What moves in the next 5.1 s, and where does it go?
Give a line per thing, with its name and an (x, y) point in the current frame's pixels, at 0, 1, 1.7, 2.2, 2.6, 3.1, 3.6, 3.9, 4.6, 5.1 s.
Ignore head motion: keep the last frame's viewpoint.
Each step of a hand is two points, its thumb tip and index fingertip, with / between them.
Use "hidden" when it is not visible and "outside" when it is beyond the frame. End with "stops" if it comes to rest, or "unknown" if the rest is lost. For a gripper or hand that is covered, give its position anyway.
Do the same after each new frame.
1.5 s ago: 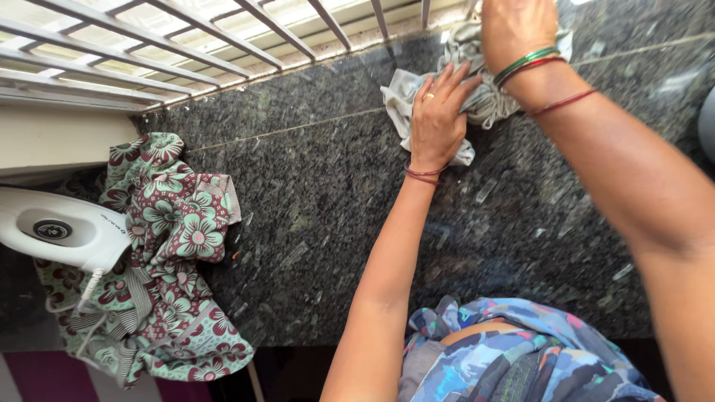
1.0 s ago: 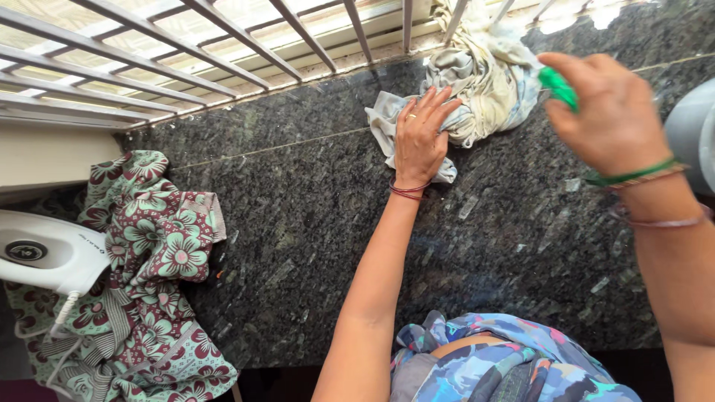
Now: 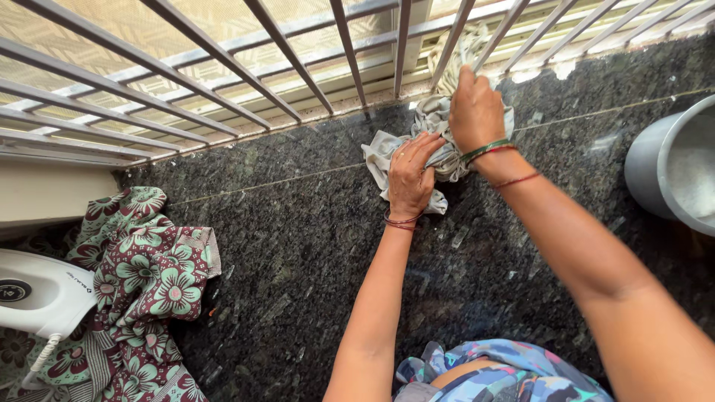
green-handled screwdriver: (489, 84) (558, 85) (516, 70) (509, 63) (503, 57) (498, 65) (530, 104) (509, 96) (467, 78) (437, 65)
left hand: (425, 165)/(442, 140) (418, 165)/(432, 139) (419, 168)/(432, 140) (429, 167)/(433, 141) (424, 166)/(428, 140) (429, 166)/(432, 140) (423, 169)/(427, 143) (421, 169)/(422, 143) stops
right hand: (460, 95)/(467, 72) (557, 102)/(562, 80) (519, 86)/(508, 63) (505, 84)/(502, 64) (504, 73)/(504, 64) (506, 72)/(509, 60) (532, 117)/(533, 92) (485, 77)/(484, 63) (483, 72)/(482, 70) (466, 67)/(451, 65)

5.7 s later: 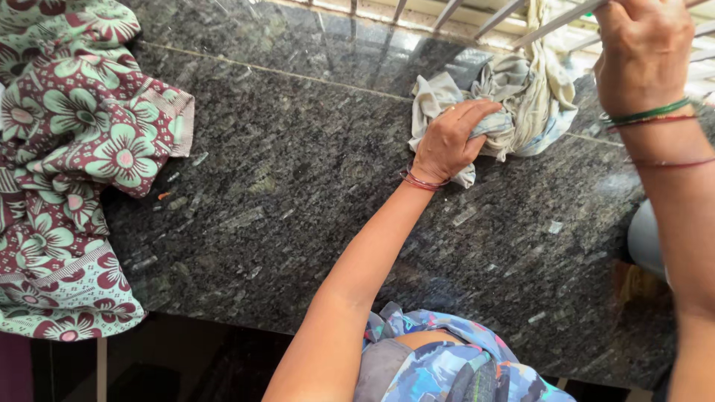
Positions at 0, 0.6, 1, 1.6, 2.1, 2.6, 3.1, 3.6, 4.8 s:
off-white cleaning rag: (512, 103) (512, 106) (586, 120) (554, 125) (555, 94) (548, 107) (542, 124) stops
left hand: (482, 133)/(497, 104) (483, 129)/(501, 108) (576, 152)/(577, 125) (527, 150)/(536, 128) (531, 151)/(546, 134) (514, 152)/(532, 151) (413, 127)/(420, 128) (416, 124)/(420, 127) (504, 95)/(511, 79)

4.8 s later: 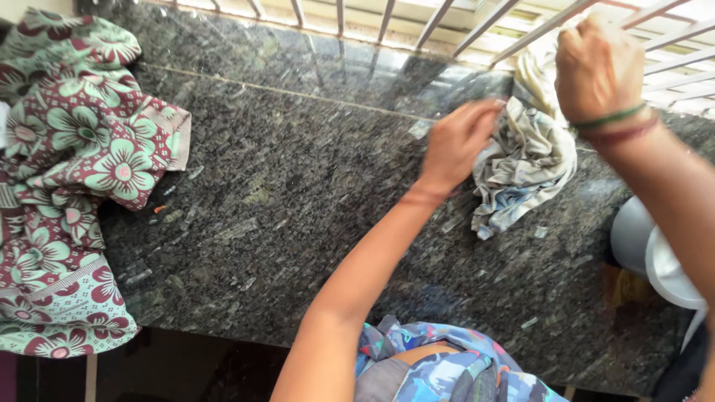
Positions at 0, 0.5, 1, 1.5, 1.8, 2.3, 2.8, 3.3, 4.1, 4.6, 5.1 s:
off-white cleaning rag: (531, 145) (543, 159) (510, 158) (504, 161) (500, 161) (510, 159) (526, 163) (518, 181) (531, 189) (519, 186) (511, 186)
green-handled screwdriver: hidden outside outside (700, 78) (668, 67) (655, 95) (687, 161) (632, 206) (646, 220) (653, 210) (602, 171)
left hand: (488, 116)/(493, 101) (553, 98)/(565, 52) (540, 71)/(559, 21) (541, 70)/(557, 20) (538, 64)/(554, 20) (551, 67)/(580, 19) (566, 76)/(577, 47) (513, 158)/(520, 146) (564, 170)/(569, 124) (521, 185)/(508, 178) (528, 196)/(521, 150)
right hand: (566, 53)/(571, 53) outside outside (684, 71)/(676, 73) (667, 70)/(673, 63) (664, 108)/(670, 99) (686, 178)/(703, 169) (637, 223)/(647, 221) (659, 251)/(662, 232) (661, 226)/(666, 219) (592, 193)/(607, 173)

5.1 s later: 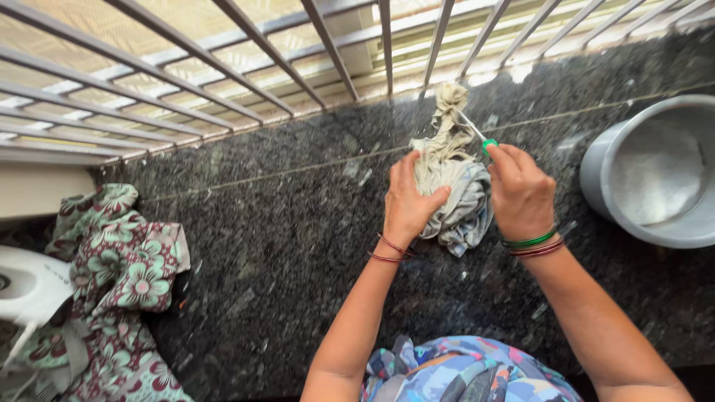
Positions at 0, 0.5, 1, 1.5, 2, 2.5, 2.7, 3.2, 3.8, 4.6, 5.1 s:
off-white cleaning rag: (455, 179) (445, 168) (442, 163) (452, 177) (448, 170) (447, 173) (446, 174) (435, 174) (435, 176) (447, 179) (460, 181)
green-handled screwdriver: (488, 144) (497, 96) (520, 36) (490, 65) (483, 84) (479, 55) (487, 50) (501, 44) (465, 47) (447, 64) (437, 52)
left hand: (447, 187)/(423, 151) (471, 125)/(484, 99) (467, 123)/(478, 92) (469, 120)/(472, 96) (466, 121)/(477, 82) (450, 110)/(472, 86) (446, 115)/(472, 96) (453, 134)/(473, 120) (457, 139)/(482, 123) (466, 139)/(485, 133) (483, 140)/(505, 129)
right hand: (492, 166)/(491, 144) (495, 122)/(498, 97) (528, 78)/(532, 62) (494, 79)/(497, 70) (488, 96)/(490, 87) (487, 73)/(486, 58) (492, 63)/(490, 45) (499, 56)/(512, 52) (469, 57)/(475, 45) (451, 75)/(456, 66) (437, 57)/(445, 54)

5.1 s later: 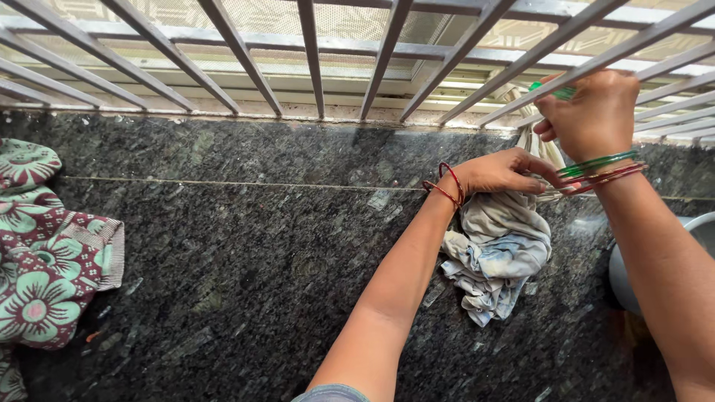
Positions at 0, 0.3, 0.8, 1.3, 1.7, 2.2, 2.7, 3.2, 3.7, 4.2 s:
off-white cleaning rag: (505, 229) (503, 228) (507, 230) (506, 228) (513, 227) (512, 220) (513, 215) (514, 219) (505, 223) (505, 223)
green-handled screwdriver: (537, 88) (536, 109) (555, 162) (491, 99) (494, 100) (493, 90) (502, 84) (516, 86) (531, 87) (547, 89)
left hand: (541, 192)/(561, 185) (536, 185)/(558, 167) (539, 184)/(565, 165) (536, 178)/(540, 168) (543, 181)/(556, 159) (541, 161)/(547, 142) (544, 159)/(547, 140) (541, 152)/(543, 133) (395, 227)/(401, 214) (391, 253)/(398, 245)
right hand: (538, 94)/(544, 93) (544, 114)/(551, 101) (563, 190)/(574, 166) (483, 121)/(498, 103) (493, 105)/(495, 95) (491, 99)/(487, 84) (507, 106)/(494, 92) (502, 92)/(490, 77) (494, 87)/(511, 89) (558, 108)/(535, 89)

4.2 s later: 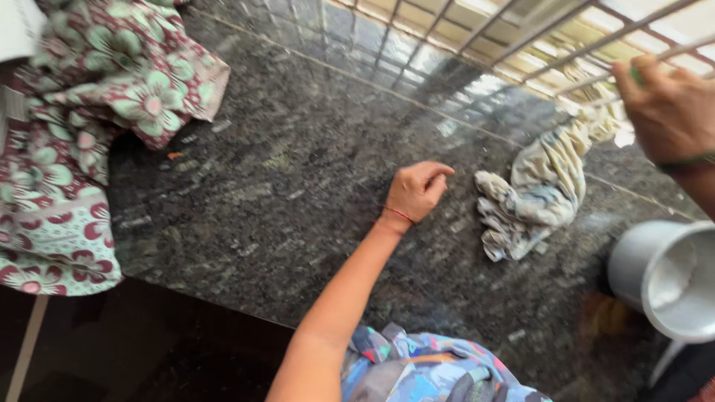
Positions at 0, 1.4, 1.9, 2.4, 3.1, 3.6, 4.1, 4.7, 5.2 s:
off-white cleaning rag: (545, 181) (545, 181) (545, 181) (550, 199) (556, 211) (576, 215) (582, 201) (580, 202) (589, 204)
green-handled screwdriver: (635, 75) hidden (615, 93) (620, 100) hidden hidden (714, 143) (658, 107) hidden
left hand: (440, 174)/(447, 171) (440, 178)/(447, 178) (443, 179)/(446, 179) (582, 140)/(581, 114) (594, 157)/(608, 140) (589, 202)/(603, 164) (570, 185)/(604, 163) (571, 181)/(601, 158) (582, 181)/(613, 160)
right hand: (635, 95)/(624, 72) (631, 94)/(641, 99) (610, 110)/(629, 107) (615, 105)/(626, 98) (613, 103)/(620, 109) (621, 128)/(624, 120) (712, 164)/outside (656, 119)/(661, 127) (624, 131)/(626, 128)

